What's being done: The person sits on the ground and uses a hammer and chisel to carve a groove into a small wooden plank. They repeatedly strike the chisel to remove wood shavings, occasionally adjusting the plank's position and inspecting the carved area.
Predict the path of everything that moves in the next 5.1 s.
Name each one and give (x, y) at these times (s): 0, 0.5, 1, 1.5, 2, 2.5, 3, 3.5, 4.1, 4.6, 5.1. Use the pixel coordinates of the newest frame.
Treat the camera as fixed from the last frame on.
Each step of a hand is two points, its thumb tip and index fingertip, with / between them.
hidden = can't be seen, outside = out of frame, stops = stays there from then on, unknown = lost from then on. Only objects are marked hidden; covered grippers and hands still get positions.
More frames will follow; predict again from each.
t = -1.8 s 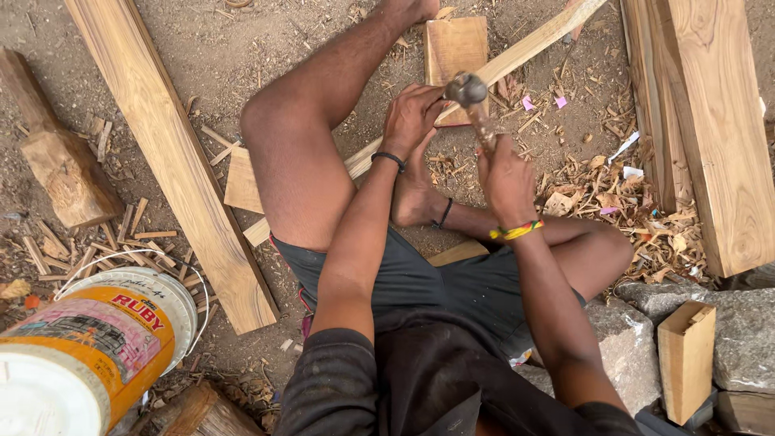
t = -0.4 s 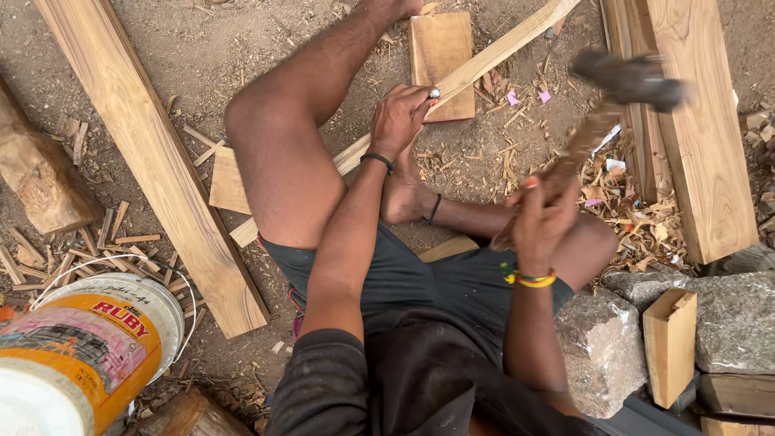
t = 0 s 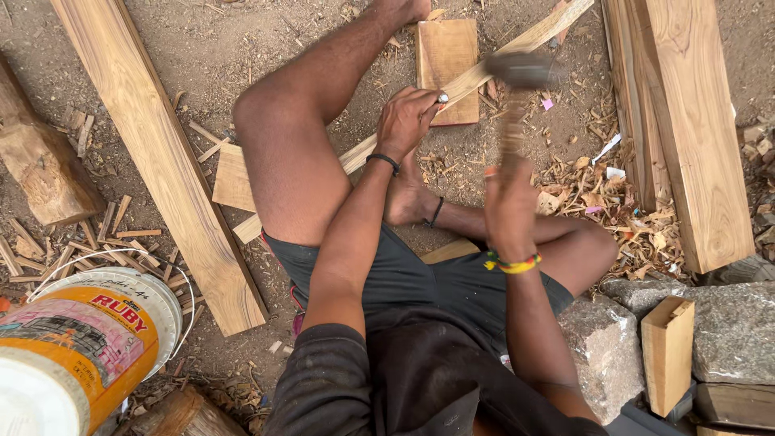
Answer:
ball-peen hammer with wooden handle: (515, 115) (610, 120) (481, 130) (622, 122) (515, 103) (617, 102) (698, 118) (626, 109) (484, 121) (634, 118) (722, 145)
metal chisel: (440, 101) (438, 98) (439, 99) (436, 81) (443, 87) (441, 81) (450, 74) (443, 85) (446, 90) (447, 73) (447, 78)
left hand: (435, 105)/(439, 92) (439, 103)/(438, 98) (441, 105)/(442, 98) (437, 87)/(439, 76) (442, 90)/(445, 78) (441, 88)/(442, 76) (449, 81)/(451, 70) (447, 93)/(446, 86) (447, 100)/(451, 89) (450, 80)/(451, 70) (450, 85)/(451, 72)
right hand: (490, 168)/(510, 157) (531, 175)/(548, 162) (484, 176)/(504, 172) (547, 169)/(560, 167) (497, 155)/(517, 149) (539, 162)/(553, 162) (582, 172)/(632, 178) (550, 157)/(565, 152) (492, 171)/(505, 168) (554, 168)/(564, 166) (609, 165)/(620, 171)

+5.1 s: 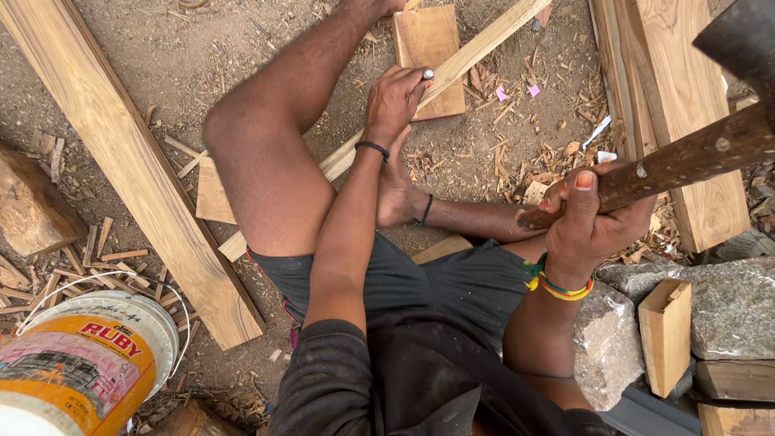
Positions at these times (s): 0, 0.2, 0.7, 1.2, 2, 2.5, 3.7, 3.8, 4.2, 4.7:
ball-peen hammer with wooden handle: (702, 148) (693, 156) (478, 113) (674, 153) (582, 118) (587, 127) (544, 111) (580, 99) (654, 89) (551, 96)
metal chisel: (425, 78) (428, 77) (426, 81) (425, 81) (430, 88) (435, 91) (430, 72) stops
left hand: (428, 84)/(429, 71) (429, 84)/(430, 72) (425, 87)/(427, 75) (428, 88)/(427, 78) (432, 94)/(433, 86) (432, 100)/(434, 90) (432, 79)/(433, 67) stops
right hand: (591, 171)/(602, 174) (596, 169)/(605, 171) (478, 168)/(494, 169) (592, 163)/(596, 167) (525, 168)/(535, 173) (522, 165)/(532, 170) (508, 165)/(521, 169) (522, 157)/(535, 157) (555, 135)/(565, 137) (508, 159)/(516, 160)

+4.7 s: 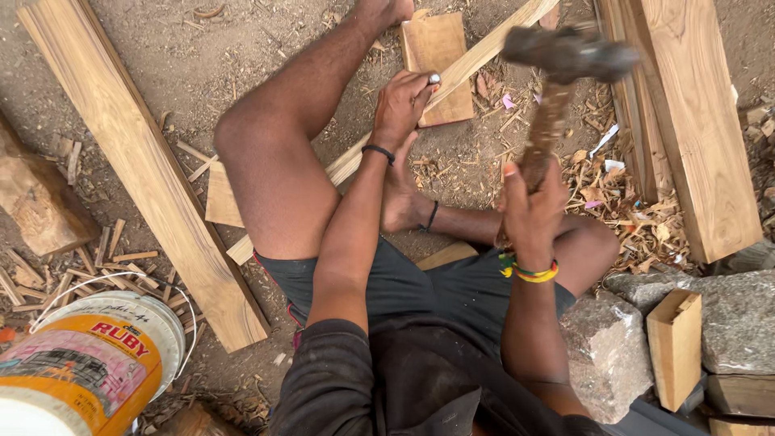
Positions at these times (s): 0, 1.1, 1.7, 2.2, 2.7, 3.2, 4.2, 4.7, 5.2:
ball-peen hammer with wooden handle: (553, 105) (597, 116) (478, 116) (476, 187) (456, 179) (457, 190) (502, 213) (484, 182) (481, 172)
metal chisel: (431, 82) (437, 87) (431, 92) (393, 43) (423, 34) (408, 53) (388, 94) (399, 93) (411, 91)
long narrow pale wooden plank: (409, 115) (409, 115) (409, 115) (412, 107) (403, 102) (378, 133) (380, 220) (430, 160) (430, 131)
left hand: (433, 91)/(436, 79) (436, 94)/(438, 85) (432, 100)/(437, 89) (401, 47)/(405, 42) (424, 50)/(416, 43) (413, 63)/(410, 61) (407, 92)/(409, 73) (415, 92)/(415, 81) (420, 92)/(416, 85)
right hand: (510, 166)/(518, 167) (529, 169)/(536, 171) (483, 169)/(498, 168) (464, 200)/(462, 201) (452, 195)/(443, 196) (456, 196)/(451, 201) (465, 236)/(469, 238) (467, 194)/(465, 197) (466, 194)/(463, 195)

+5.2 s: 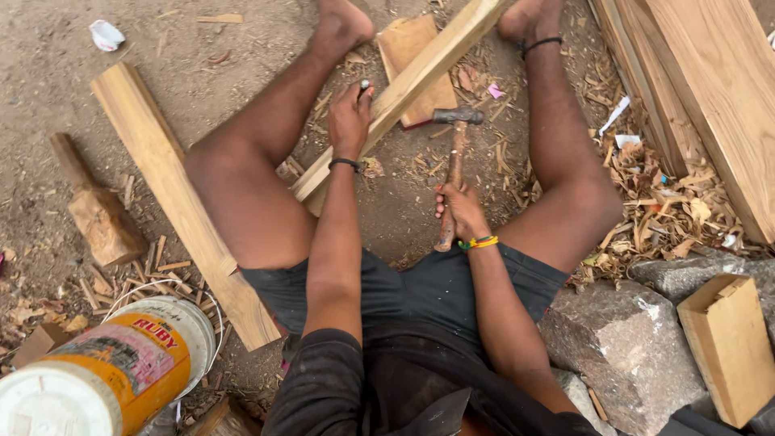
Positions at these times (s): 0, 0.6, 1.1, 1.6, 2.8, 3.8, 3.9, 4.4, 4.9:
ball-peen hammer with wooden handle: (455, 165) (466, 163) (445, 181) (426, 152) (459, 158) (489, 102) (514, 101) (432, 105) (542, 83)
metal chisel: (362, 91) (352, 99) (352, 89) (369, 84) (376, 93) (385, 91) stops
long narrow pale wooden plank: (375, 124) (377, 115) (352, 126) (358, 106) (346, 122) stops
left hand: (369, 91)/(367, 85) (357, 95)/(352, 97) (360, 92)/(360, 84) (369, 89)/(363, 84) (379, 95)/(379, 87) (386, 99)/(387, 89) stops
right hand: (440, 188)/(439, 189) (450, 182)/(449, 183) (437, 194)/(434, 198) (418, 179)/(418, 177) (435, 201)/(444, 192) (429, 158)/(451, 149) (436, 155)/(460, 146) (436, 164)/(453, 159) (453, 154)/(484, 140)

